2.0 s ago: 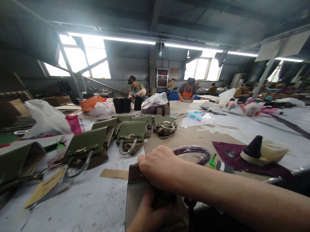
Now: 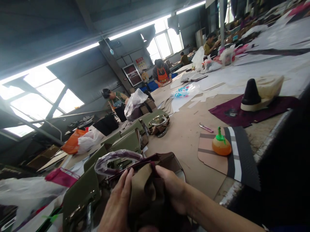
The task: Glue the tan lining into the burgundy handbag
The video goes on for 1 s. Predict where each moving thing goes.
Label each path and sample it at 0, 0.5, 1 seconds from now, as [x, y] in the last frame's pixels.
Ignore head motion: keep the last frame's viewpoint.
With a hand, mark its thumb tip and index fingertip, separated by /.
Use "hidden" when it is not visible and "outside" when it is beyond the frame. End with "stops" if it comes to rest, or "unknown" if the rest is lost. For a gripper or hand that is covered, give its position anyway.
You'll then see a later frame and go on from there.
burgundy handbag with tan lining: [143, 197] [143, 193] [148, 188]
left hand: [142, 216]/[128, 175] [126, 190]/[127, 177] [126, 169]/[127, 173]
right hand: [149, 165]/[138, 183] [169, 174]/[166, 182] [147, 215]/[149, 229]

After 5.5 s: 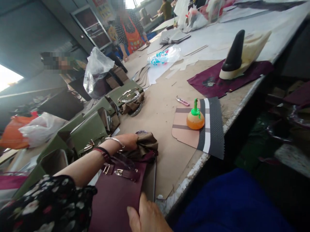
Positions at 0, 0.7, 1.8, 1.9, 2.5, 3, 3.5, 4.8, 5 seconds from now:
burgundy handbag with tan lining: [121, 190] [133, 184] [152, 160] [153, 159] [162, 152] [164, 146] stops
amber glue bottle with green nozzle: [195, 119] [195, 119] [197, 122] [201, 125] [238, 138] [231, 131] [212, 122] stops
left hand: [135, 148]/[139, 149] [137, 144]/[140, 136] [158, 126]/[160, 120] [159, 124]/[161, 117] [167, 117]/[170, 110] [168, 115]/[170, 114] [169, 115]/[170, 109] stops
right hand: [132, 212]/[136, 199] [142, 212]/[142, 201] [190, 126]/[197, 115] [193, 131]/[199, 119] [239, 137]/[236, 126] [226, 139]/[220, 123] [214, 123]/[203, 115] stops

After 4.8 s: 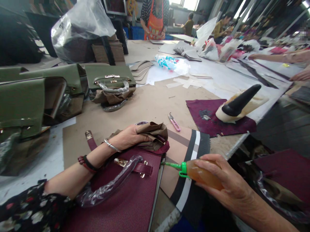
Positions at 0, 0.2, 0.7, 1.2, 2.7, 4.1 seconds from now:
burgundy handbag with tan lining: [128, 190] [128, 187] [125, 189] [116, 202] hidden hidden
amber glue bottle with green nozzle: [202, 173] [201, 169] [197, 198] [203, 222] outside [191, 207]
left hand: [154, 140]/[161, 128] [153, 140]/[160, 129] [152, 141]/[157, 128] [143, 144]/[149, 129] unknown
right hand: [202, 176]/[196, 163] [201, 172]/[195, 159] [200, 203]/[189, 187] [204, 228]/[192, 207] outside [186, 217]/[181, 192]

